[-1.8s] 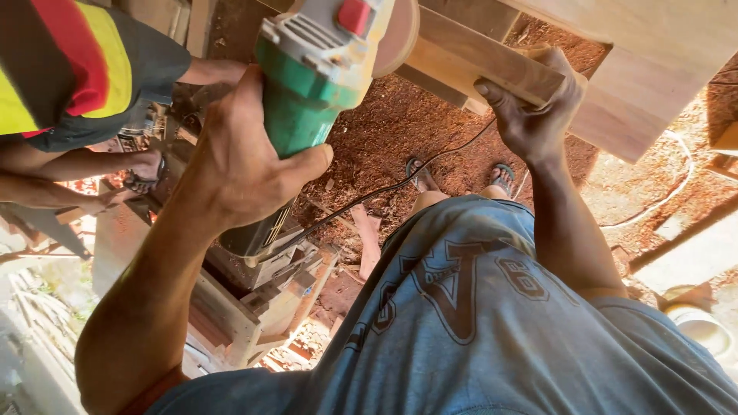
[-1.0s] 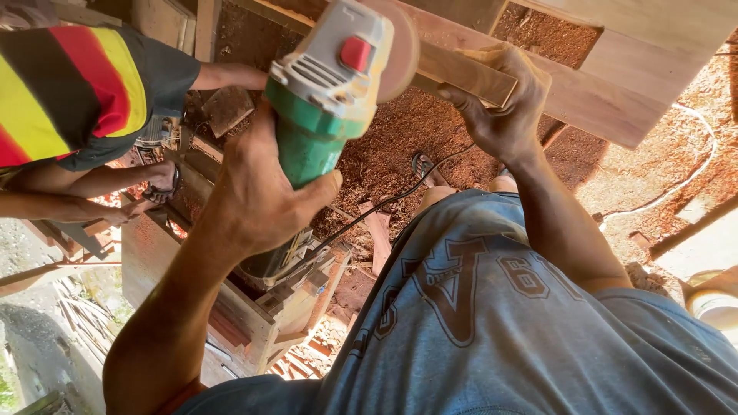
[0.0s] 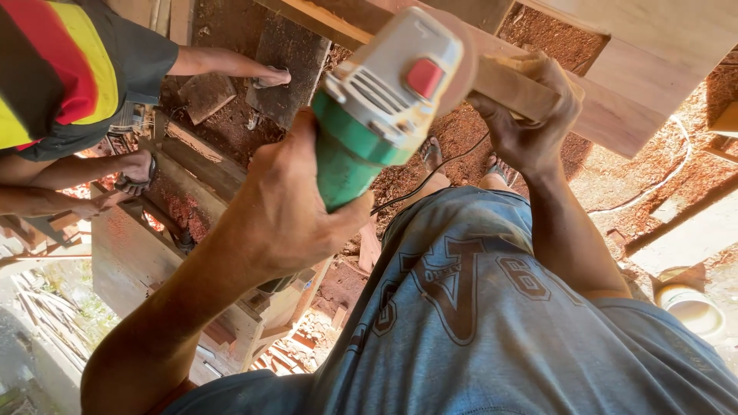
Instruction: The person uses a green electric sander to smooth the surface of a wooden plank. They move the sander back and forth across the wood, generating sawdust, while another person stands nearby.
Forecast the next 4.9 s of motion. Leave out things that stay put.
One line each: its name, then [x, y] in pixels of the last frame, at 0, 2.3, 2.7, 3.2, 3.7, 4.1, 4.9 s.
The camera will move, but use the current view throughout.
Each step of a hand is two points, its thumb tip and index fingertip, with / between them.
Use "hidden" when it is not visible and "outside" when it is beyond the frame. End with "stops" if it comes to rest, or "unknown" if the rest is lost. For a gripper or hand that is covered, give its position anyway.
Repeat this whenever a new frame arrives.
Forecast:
green electric disc sander: [352, 156] [122, 47] [187, 73] [285, 119] [381, 170] [449, 191] [284, 209]
wide wooden plank: [369, 21] hidden [410, 39] [429, 50] [368, 32] [397, 47] [390, 52]
left hand: [370, 190]/[345, 141] [152, 70]/[122, 32] [218, 105]/[183, 68] [299, 156]/[274, 115] [381, 204]/[369, 144] [445, 231]/[436, 164] [307, 224]/[291, 208]

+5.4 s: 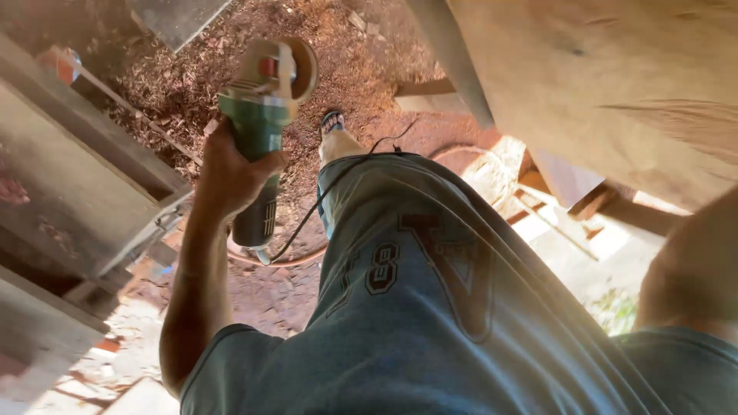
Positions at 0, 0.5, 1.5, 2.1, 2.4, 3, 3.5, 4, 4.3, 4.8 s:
green electric disc sander: [256, 136] [271, 57] outside outside outside [645, 12] [708, 112] outside outside outside
wide wooden plank: [580, 129] [574, 135] [575, 64] [576, 61] [571, 67] [560, 81] [573, 95] [625, 124] [637, 50] [615, 80]
left hand: [284, 156]/[269, 135] [292, 95]/[281, 62] outside outside outside [636, 68]/outside [682, 164]/[700, 106] [729, 244]/outside outside outside

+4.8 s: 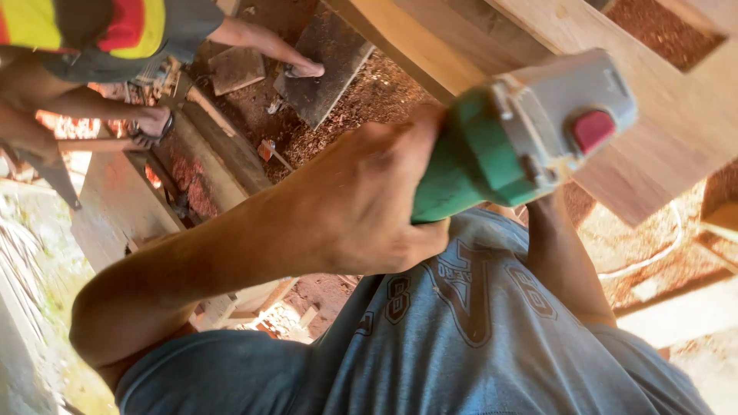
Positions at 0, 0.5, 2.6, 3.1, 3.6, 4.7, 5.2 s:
green electric disc sander: [464, 167] [339, 72] [185, 91] [198, 79] [180, 63] outside outside
wide wooden plank: [444, 46] [496, 76] hidden hidden [544, 60] [472, 43] [463, 46]
left hand: [451, 213]/[456, 140] [338, 112]/[337, 61] [196, 104]/[192, 87] [211, 101]/[205, 92] [200, 86]/[189, 79] outside [214, 7]/outside
right hand: [540, 142]/[595, 86] [540, 125]/[627, 124] unknown

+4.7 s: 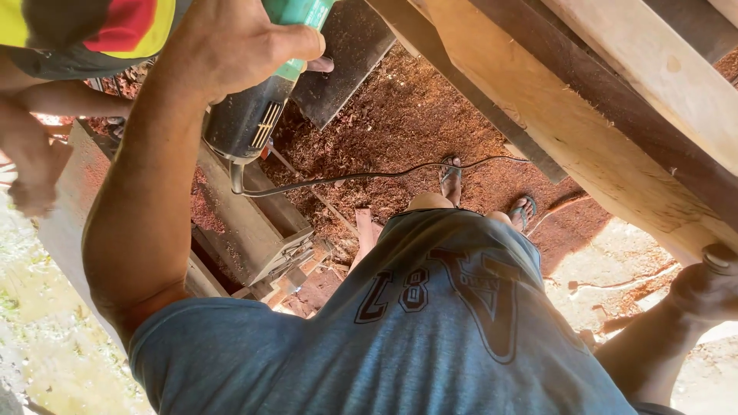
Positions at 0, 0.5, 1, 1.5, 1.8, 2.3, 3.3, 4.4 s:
green electric disc sander: [286, 29] [323, 63] [391, 102] [460, 152] [504, 192] [588, 269] [618, 301] [287, 3]
wide wooden plank: [582, 110] [588, 122] [598, 132] [609, 142] [629, 157] [689, 200] [591, 112] [552, 113]
left hand: [322, 54]/[279, 4] [345, 91]/[323, 47] [399, 142]/[389, 86] [465, 195]/[446, 145] [503, 240]/[498, 172] [584, 318]/[580, 249] [627, 359]/[620, 282] [307, 36]/outside
right hand: outside/[708, 219] [719, 227]/[730, 205] unknown

